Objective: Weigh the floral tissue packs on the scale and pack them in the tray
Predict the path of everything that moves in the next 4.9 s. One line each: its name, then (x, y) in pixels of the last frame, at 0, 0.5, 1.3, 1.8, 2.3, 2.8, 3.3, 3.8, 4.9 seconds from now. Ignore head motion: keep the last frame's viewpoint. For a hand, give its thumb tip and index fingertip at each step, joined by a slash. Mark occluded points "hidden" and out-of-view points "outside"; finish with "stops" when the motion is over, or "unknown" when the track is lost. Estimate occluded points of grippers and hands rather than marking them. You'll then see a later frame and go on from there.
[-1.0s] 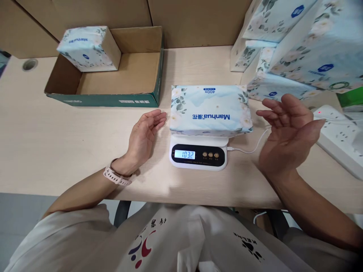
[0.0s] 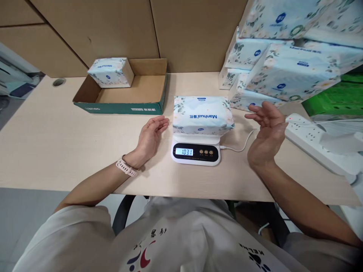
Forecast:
floral tissue pack: (203, 115) (203, 115) (203, 115) (204, 117) (174, 51) (144, 82) (141, 71) stops
floral tissue pack: (295, 72) (295, 72) (295, 72) (295, 72) (295, 72) (295, 72) (295, 72) (241, 85) (203, 113)
left hand: (161, 120)/(163, 119) (161, 120)/(163, 118) (162, 121)/(163, 118) (166, 123)/(170, 110) (137, 57)/(131, 10) (138, 88)/(140, 85) (219, 43)/(223, 47) unknown
right hand: (277, 123)/(261, 104) (283, 126)/(261, 106) (296, 131)/(249, 108) (252, 124)/(228, 117) (187, 84)/(181, 84) (156, 88)/(155, 83) outside (267, 111)/(258, 86) (256, 117)/(238, 105)

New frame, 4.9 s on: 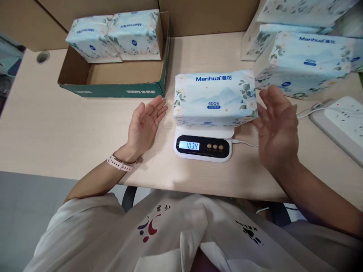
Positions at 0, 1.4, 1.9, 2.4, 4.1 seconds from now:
floral tissue pack: (215, 98) (215, 98) (215, 99) (185, 12) (84, 68)
floral tissue pack: (303, 64) (303, 64) (303, 64) (303, 64) (291, 66)
left hand: (143, 97)/(167, 98) (146, 99)/(166, 101) (154, 108)/(172, 99) (130, 56)/outside outside/(319, 41)
right hand: (293, 106)/(265, 85) (292, 105)/(255, 95) (281, 111)/(257, 89) unknown

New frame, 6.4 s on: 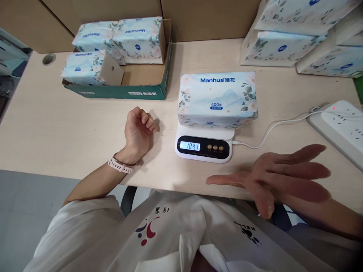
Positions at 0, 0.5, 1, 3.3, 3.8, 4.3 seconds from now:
floral tissue pack: (217, 99) (217, 99) (217, 99) hidden (131, 62) (131, 63)

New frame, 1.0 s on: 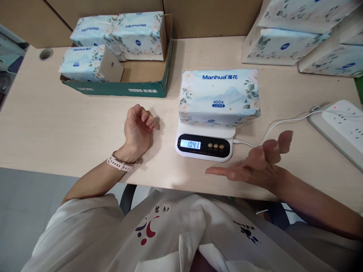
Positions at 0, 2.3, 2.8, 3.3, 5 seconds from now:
floral tissue pack: (219, 97) hidden (129, 57) (129, 59) (130, 56)

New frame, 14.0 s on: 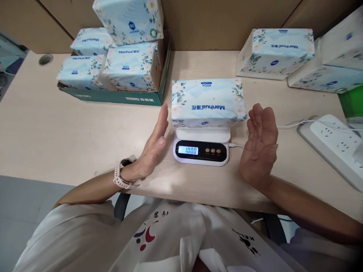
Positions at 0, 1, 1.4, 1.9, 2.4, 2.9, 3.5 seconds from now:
left hand: (162, 143)/(167, 104) (155, 138)/(170, 106) (159, 137)/(174, 108) (158, 136)/(175, 108) (140, 122)/(156, 105) (142, 123)/(160, 109) (182, 117)/(181, 86)
right hand: (276, 147)/(266, 109) (266, 152)/(259, 113) (263, 150)/(256, 113) (263, 150)/(254, 113) (269, 147)/(264, 112) (265, 146)/(259, 112) (231, 127)/(234, 100)

